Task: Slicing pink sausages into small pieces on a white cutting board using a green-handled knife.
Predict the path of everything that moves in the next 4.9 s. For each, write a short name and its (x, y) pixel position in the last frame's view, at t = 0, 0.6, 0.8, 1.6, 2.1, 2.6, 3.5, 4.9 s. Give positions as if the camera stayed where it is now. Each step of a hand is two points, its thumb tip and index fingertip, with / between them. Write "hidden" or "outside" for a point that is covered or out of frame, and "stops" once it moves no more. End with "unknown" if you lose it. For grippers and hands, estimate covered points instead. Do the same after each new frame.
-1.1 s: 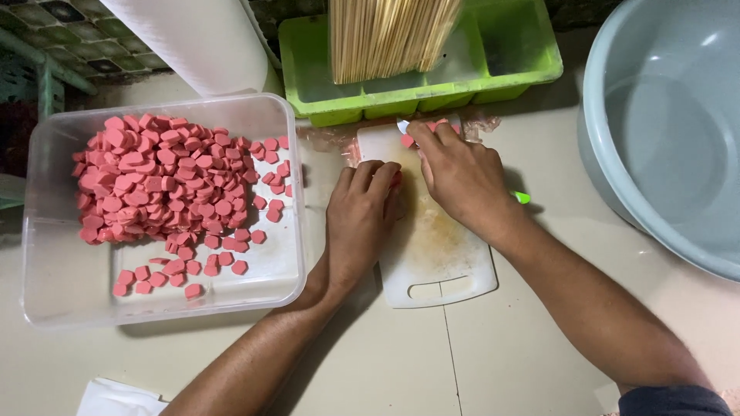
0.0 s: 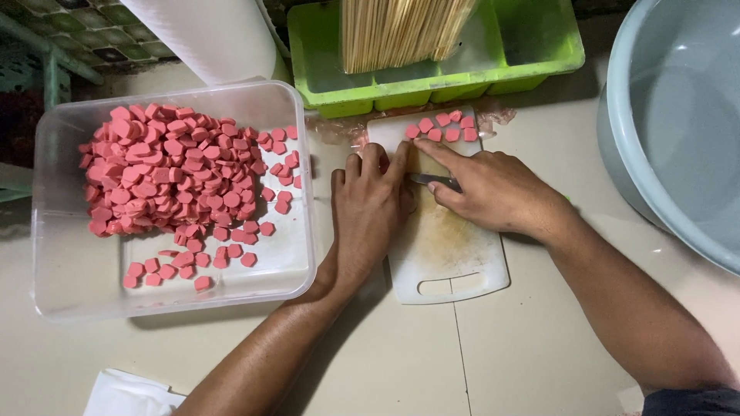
green-handled knife: (456, 185) (463, 165) (459, 183) (446, 196) stops
left hand: (397, 188)/(404, 143) (405, 175)/(405, 137) (411, 182)/(398, 149) (403, 182)/(404, 160) (405, 181)/(406, 161) (405, 182)/(406, 163) (407, 183)/(408, 163) (410, 183)/(414, 172)
right hand: (436, 187)/(419, 148) (452, 168)/(431, 122) (452, 187)/(426, 136) (437, 199)/(411, 155) (437, 198)/(411, 157) (437, 198)/(410, 158) (437, 196)/(411, 160) (429, 193)/(417, 168)

